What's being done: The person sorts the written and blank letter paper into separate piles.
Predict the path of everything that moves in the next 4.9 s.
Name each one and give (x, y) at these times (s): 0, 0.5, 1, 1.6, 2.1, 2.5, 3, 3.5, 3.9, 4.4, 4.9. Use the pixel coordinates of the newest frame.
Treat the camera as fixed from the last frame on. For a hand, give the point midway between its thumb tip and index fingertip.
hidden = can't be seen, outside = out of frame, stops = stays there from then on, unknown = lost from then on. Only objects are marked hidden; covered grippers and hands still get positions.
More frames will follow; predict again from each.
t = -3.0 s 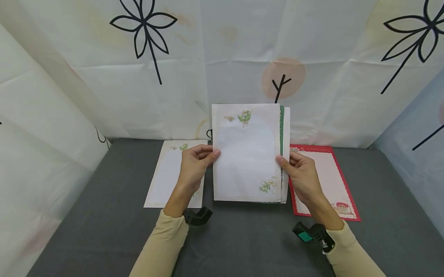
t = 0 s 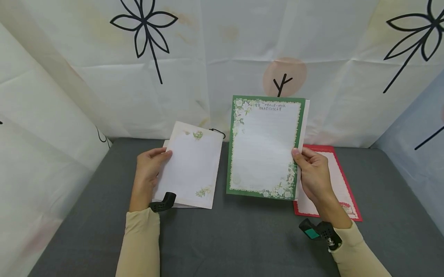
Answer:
cream floral letter sheet: (189, 164) (183, 167) (182, 170) stops
green-bordered sheet with two written lines: (266, 148) (266, 147) (266, 147) (265, 147) (263, 149) (260, 150) (256, 152) (251, 157) (249, 158) (244, 156) (248, 155)
left hand: (167, 151) (159, 154) (155, 153) (160, 148) (176, 144) (193, 142) (211, 146) (218, 152) (221, 155) (218, 154) (219, 152)
right hand: (290, 148) (291, 147) (291, 147) (292, 147) (289, 148) (287, 149) (283, 152) (278, 154) (276, 156) stops

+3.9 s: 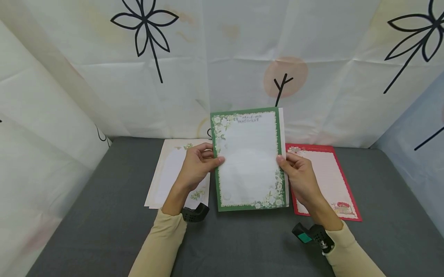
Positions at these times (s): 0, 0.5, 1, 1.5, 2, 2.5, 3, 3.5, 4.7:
green-bordered sheet with two written lines: (248, 159) (244, 157) (247, 156) (251, 155) (268, 153) (297, 152) (320, 153) (325, 162) (320, 181)
left hand: (221, 156) (217, 155) (218, 153) (217, 150) (210, 147) (207, 146) stops
right hand: (276, 157) (273, 159) (275, 159) (279, 157) (296, 151) (323, 147) (346, 150) (352, 157) (347, 155)

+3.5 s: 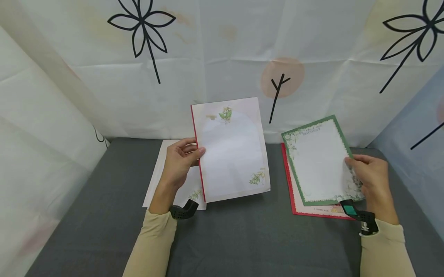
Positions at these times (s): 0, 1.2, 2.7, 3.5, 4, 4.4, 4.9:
green-bordered sheet with two written lines: (322, 162) (317, 181) stops
cream floral letter sheet: (231, 149) (231, 149) (244, 156) (251, 159) (251, 158) (249, 156) (246, 155)
left hand: (202, 146) (202, 147) (215, 151) (220, 153) (221, 156) (219, 157) (217, 155)
right hand: (349, 157) (344, 155) (286, 156) (272, 163) stops

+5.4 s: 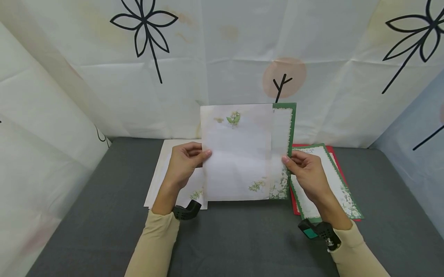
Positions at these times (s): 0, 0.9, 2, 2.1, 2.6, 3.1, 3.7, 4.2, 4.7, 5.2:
cream floral letter sheet: (237, 152) (208, 151) (174, 159) (173, 163) (180, 172) stops
left hand: (209, 152) (181, 146) (150, 147) (149, 147) (150, 147) (162, 145) (196, 146) (220, 153) stops

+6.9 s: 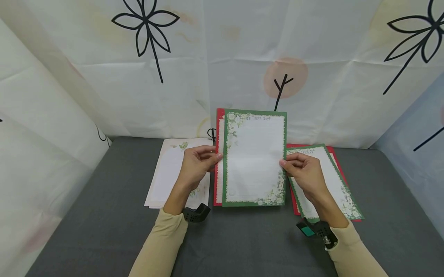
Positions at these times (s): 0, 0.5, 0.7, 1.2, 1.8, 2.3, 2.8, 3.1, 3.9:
green-bordered sheet with one written line: (255, 158) (267, 158) (275, 158) (303, 157) (327, 164) (321, 186) stops
red-bordered pink letter sheet: (247, 157) (237, 154) (239, 153) (238, 151) (235, 150) (235, 150) (235, 150) (237, 151) (243, 154)
left hand: (219, 153) (213, 151) (212, 150) (209, 149) (205, 148) (205, 147) (205, 147) (207, 148) (215, 151)
right hand: (282, 161) (294, 159) (301, 158) (329, 156) (355, 165) (358, 164) (344, 157) (330, 157) (284, 161)

